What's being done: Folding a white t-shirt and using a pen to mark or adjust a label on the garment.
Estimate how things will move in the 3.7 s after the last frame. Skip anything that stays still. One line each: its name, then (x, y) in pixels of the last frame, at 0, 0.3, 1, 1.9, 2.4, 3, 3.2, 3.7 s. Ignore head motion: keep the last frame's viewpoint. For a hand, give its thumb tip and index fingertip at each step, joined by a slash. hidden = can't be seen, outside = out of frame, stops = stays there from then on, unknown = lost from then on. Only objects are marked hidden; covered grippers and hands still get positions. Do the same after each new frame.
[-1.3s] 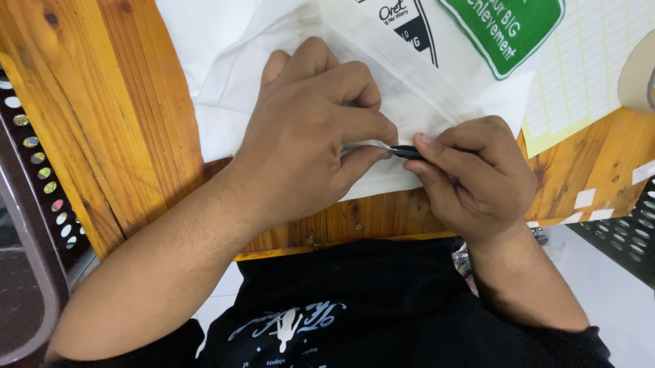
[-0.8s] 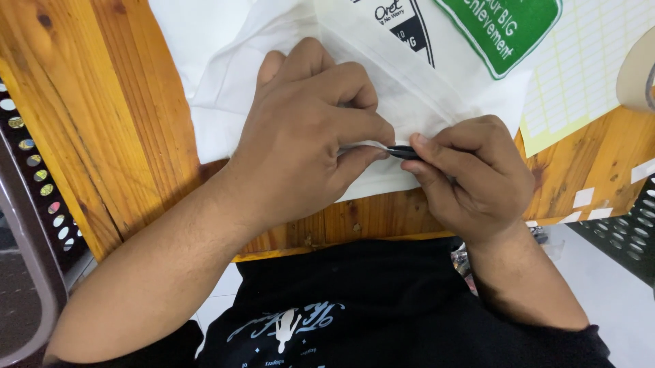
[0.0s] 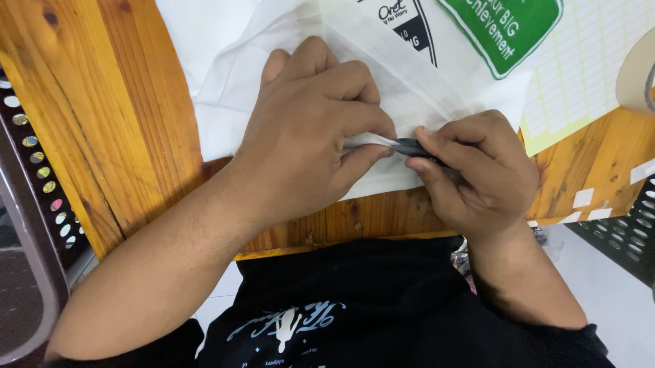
black pen-like snips: (414, 149) (547, 122) (548, 160) (570, 162) (551, 149) (527, 202) (508, 182) (551, 146)
left hand: (396, 147)/(391, 137) (377, 175)/(394, 118) (389, 136)/(417, 150) (400, 97)/(427, 107) (420, 177)/(424, 184) (407, 181)/(426, 173) (388, 174)/(415, 173) (271, 165)/(319, 151)
right hand: (413, 155)/(424, 129) (546, 130)/(554, 91) (498, 148)/(509, 154) (490, 161)/(531, 140) (488, 125)/(524, 109) (459, 176)/(486, 167) (465, 160)/(478, 151) (472, 129)/(503, 114)

